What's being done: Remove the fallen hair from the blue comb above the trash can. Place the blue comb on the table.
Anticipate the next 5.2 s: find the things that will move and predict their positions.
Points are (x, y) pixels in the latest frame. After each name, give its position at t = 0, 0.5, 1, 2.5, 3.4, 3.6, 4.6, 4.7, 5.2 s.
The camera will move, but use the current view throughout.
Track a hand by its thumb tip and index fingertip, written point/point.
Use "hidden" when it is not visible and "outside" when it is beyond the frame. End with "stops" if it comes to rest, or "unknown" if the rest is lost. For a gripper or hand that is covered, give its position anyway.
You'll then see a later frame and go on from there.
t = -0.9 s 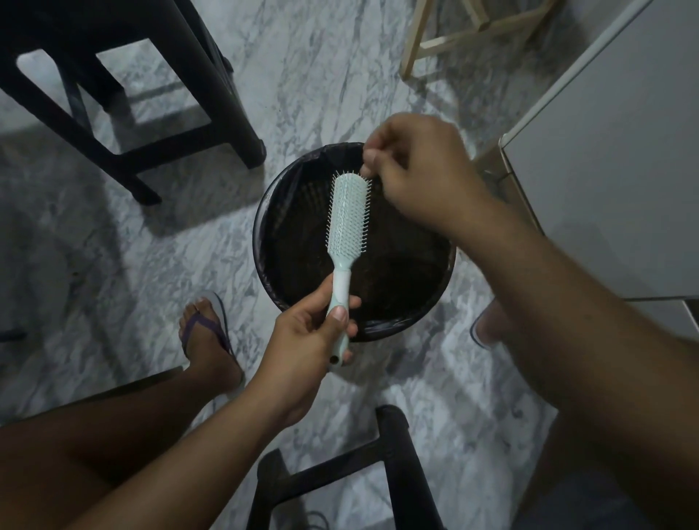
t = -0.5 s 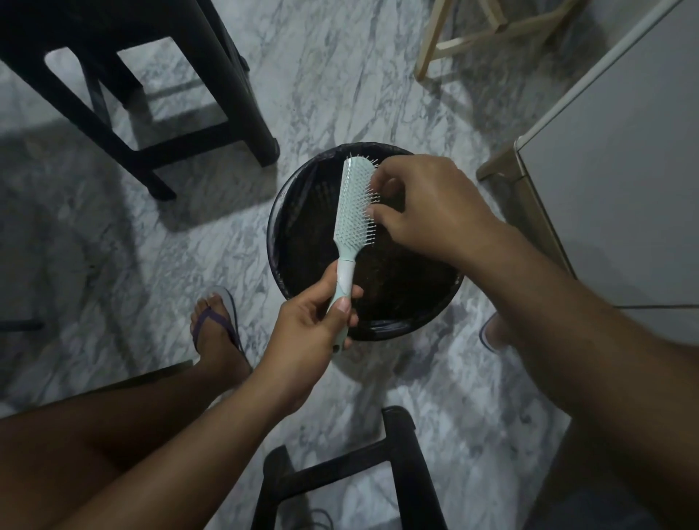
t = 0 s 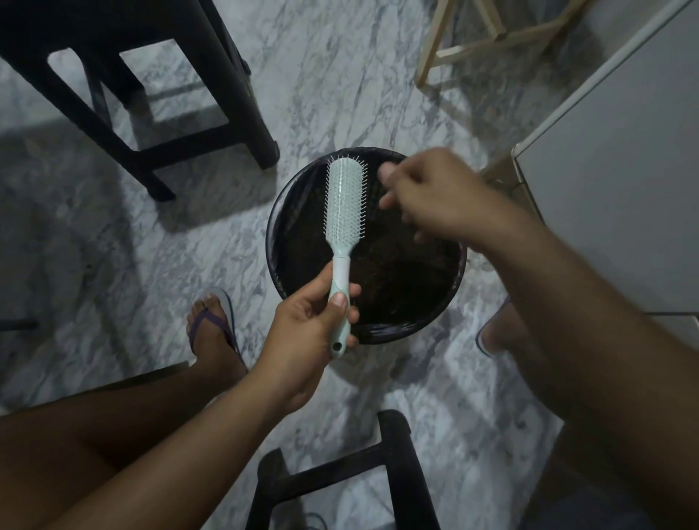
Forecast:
light blue hairbrush: (342, 251) (339, 236) (339, 240) (366, 258) (351, 226) (370, 184) hidden hidden hidden
left hand: (346, 295)/(348, 257) (345, 285)/(349, 245) (343, 287)/(349, 249) (367, 301)/(373, 263) (347, 274)/(356, 251) (361, 239)/(376, 216) unknown
right hand: (377, 167)/(383, 199) (423, 107)/(420, 167) (392, 180)/(400, 210) (401, 136)/(404, 142) (379, 166)/(374, 152) (399, 106)/(401, 96) unknown

